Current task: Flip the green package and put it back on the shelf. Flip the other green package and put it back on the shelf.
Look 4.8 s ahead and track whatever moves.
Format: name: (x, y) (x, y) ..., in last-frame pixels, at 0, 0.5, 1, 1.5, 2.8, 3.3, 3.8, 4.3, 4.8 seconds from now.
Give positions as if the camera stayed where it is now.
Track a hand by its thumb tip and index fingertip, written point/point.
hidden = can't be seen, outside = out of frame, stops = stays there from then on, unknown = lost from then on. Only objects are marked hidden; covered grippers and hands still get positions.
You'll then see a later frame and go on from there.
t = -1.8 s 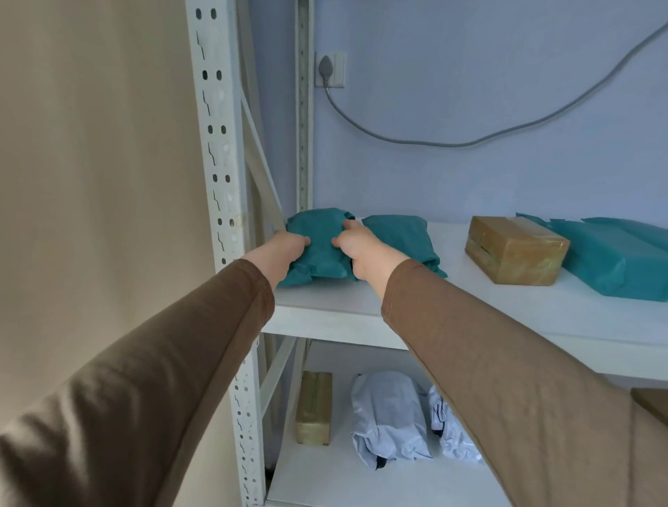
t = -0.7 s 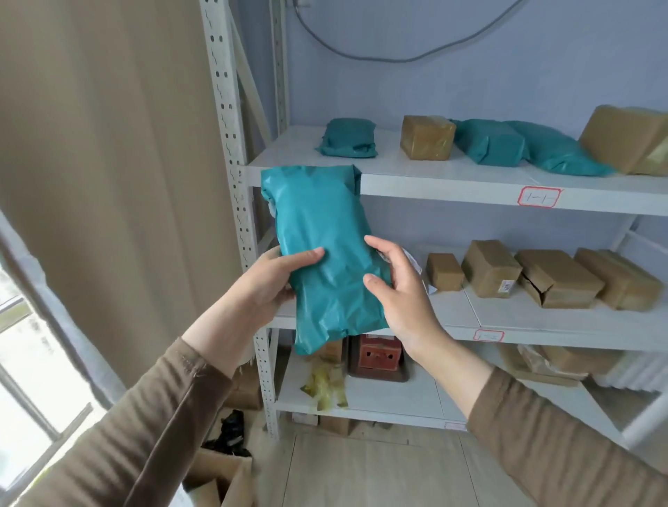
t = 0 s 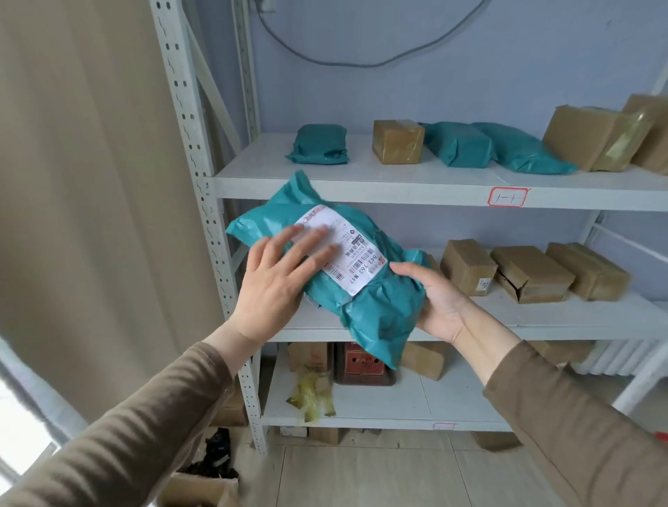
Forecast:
green plastic mailer package: (339, 267) (323, 208) (274, 131) (263, 142) stops
green plastic mailer package: (319, 144) (319, 144) (319, 144) (319, 144) (343, 140) (376, 174) (420, 244) (418, 237) (397, 193)
left hand: (300, 265)/(326, 239) (322, 236)/(300, 215) (270, 139)/(257, 135) (256, 150)/(242, 141) (327, 139)/(324, 135) (351, 148)/(373, 161) (372, 252)/(387, 218) (353, 250)/(352, 186) (392, 227)/(369, 200)
right hand: (390, 264)/(372, 260) (363, 234)/(367, 222) (289, 151)/(303, 126) (273, 151)/(281, 136) (352, 145)/(358, 123) (422, 209)/(425, 167) (495, 213)/(443, 232) (436, 274)/(442, 228) (411, 215)/(419, 191)

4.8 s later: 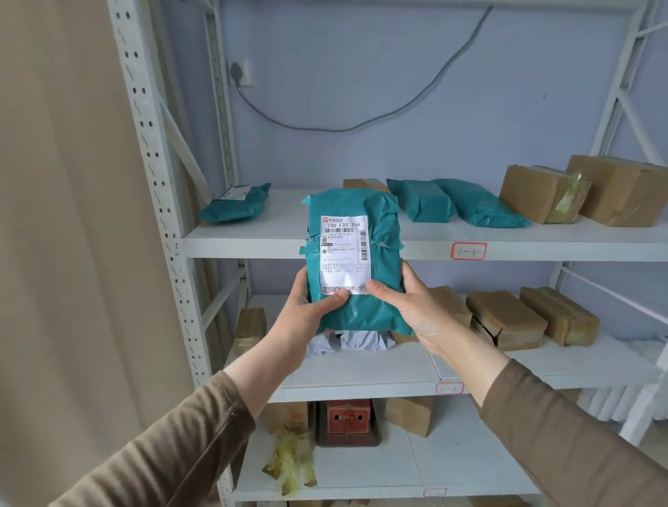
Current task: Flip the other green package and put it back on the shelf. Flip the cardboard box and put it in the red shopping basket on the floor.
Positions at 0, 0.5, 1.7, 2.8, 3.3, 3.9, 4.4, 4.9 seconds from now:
green plastic mailer package: (353, 259) (310, 188) (307, 203) (307, 203) (307, 203) (307, 203) (307, 203) hidden
small taped cardboard box: (365, 185) (365, 185) (372, 197) (463, 255) (493, 317) (491, 281) (526, 326) (612, 340)
left hand: (348, 293)/(328, 265) (302, 198)/(285, 195) (366, 181)/(366, 194) (448, 277)/(420, 252) (470, 332)/(484, 311) (497, 323)/(468, 293) (516, 310)/(465, 273) (606, 350)/(588, 332)
right hand: (366, 281)/(374, 256) (326, 206)/(330, 199) (378, 174)/(375, 194) (484, 277)/(484, 249) (525, 292)/(489, 302) (516, 305)/(520, 283) (531, 302)/(512, 275) (663, 334)/(641, 320)

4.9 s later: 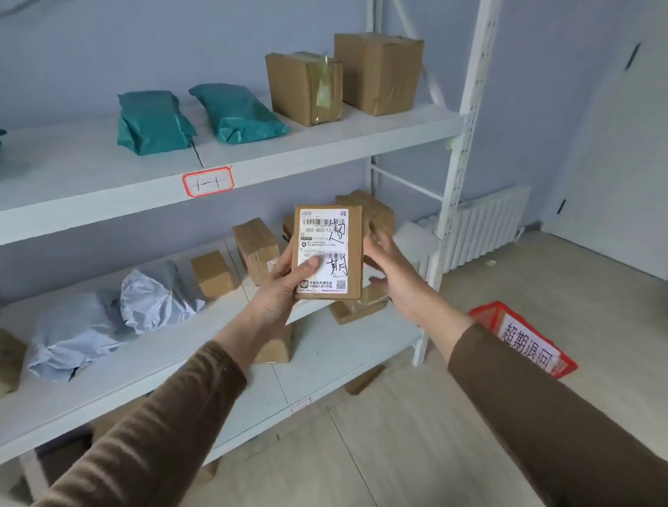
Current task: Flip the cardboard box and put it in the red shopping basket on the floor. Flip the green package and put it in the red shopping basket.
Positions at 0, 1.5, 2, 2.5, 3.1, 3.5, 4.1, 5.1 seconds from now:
small taped cardboard box: (329, 252) (589, 266) (573, 260) (541, 291) (494, 334) (482, 341) (484, 334) (484, 334)
left hand: (325, 265)/(321, 245) (574, 287)/(556, 273) (564, 283)/(547, 277) (538, 310)/(520, 313) (489, 347)/(490, 352) (477, 354)/(476, 361) (482, 348)/(489, 356) (492, 164)/(486, 167)
right hand: (359, 234)/(363, 218) (597, 281)/(592, 283) (578, 274)/(576, 282) (545, 299)/(542, 302) (499, 341)/(498, 343) (488, 348)/(485, 350) (498, 343)/(494, 342) (505, 159)/(495, 161)

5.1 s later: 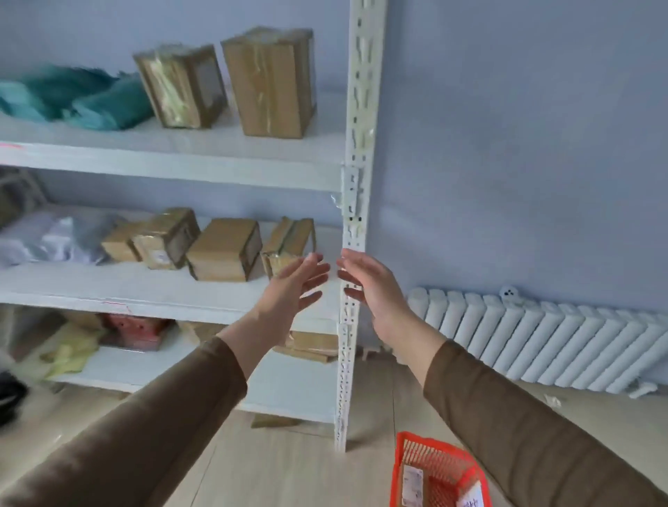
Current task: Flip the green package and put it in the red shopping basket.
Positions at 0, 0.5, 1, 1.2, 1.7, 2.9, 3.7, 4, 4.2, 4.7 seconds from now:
long green package with handwritten label: hidden (61, 95) (61, 95) (61, 95) (61, 95) outside outside outside outside outside
left hand: (315, 257)/(327, 259) (2, 146)/(37, 151) outside outside (13, 61)/(40, 83) outside outside outside outside outside
right hand: (344, 259)/(337, 255) (61, 135)/(64, 130) outside outside/(8, 56) (28, 58)/(40, 74) outside outside outside outside outside

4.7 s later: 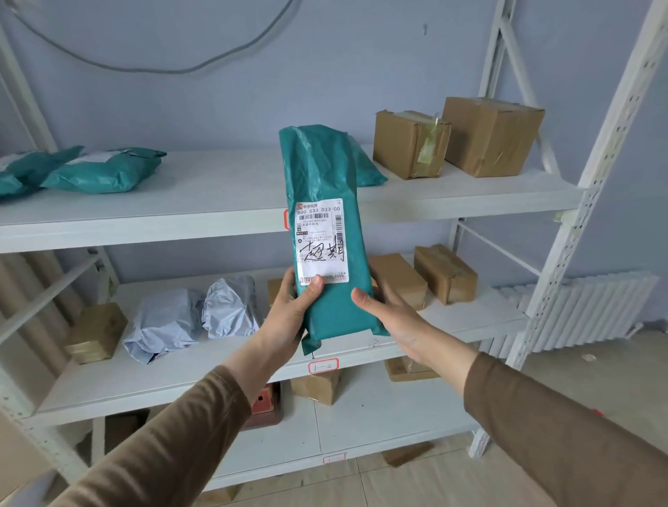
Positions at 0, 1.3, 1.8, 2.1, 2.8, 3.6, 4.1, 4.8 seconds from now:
long green package with handwritten label: (327, 235) (622, 341) outside outside (661, 424) (599, 460) (582, 456) (581, 457)
left hand: (328, 277)/(321, 266) (604, 388)/(601, 369) outside outside outside/(657, 443) (612, 482)/(605, 479) (593, 477)/(588, 479) (597, 483)/(590, 486)
right hand: (346, 292)/(357, 262) (646, 392)/(647, 388) outside outside outside (619, 475)/(610, 473) (598, 464)/(592, 466) (602, 476)/(595, 477)

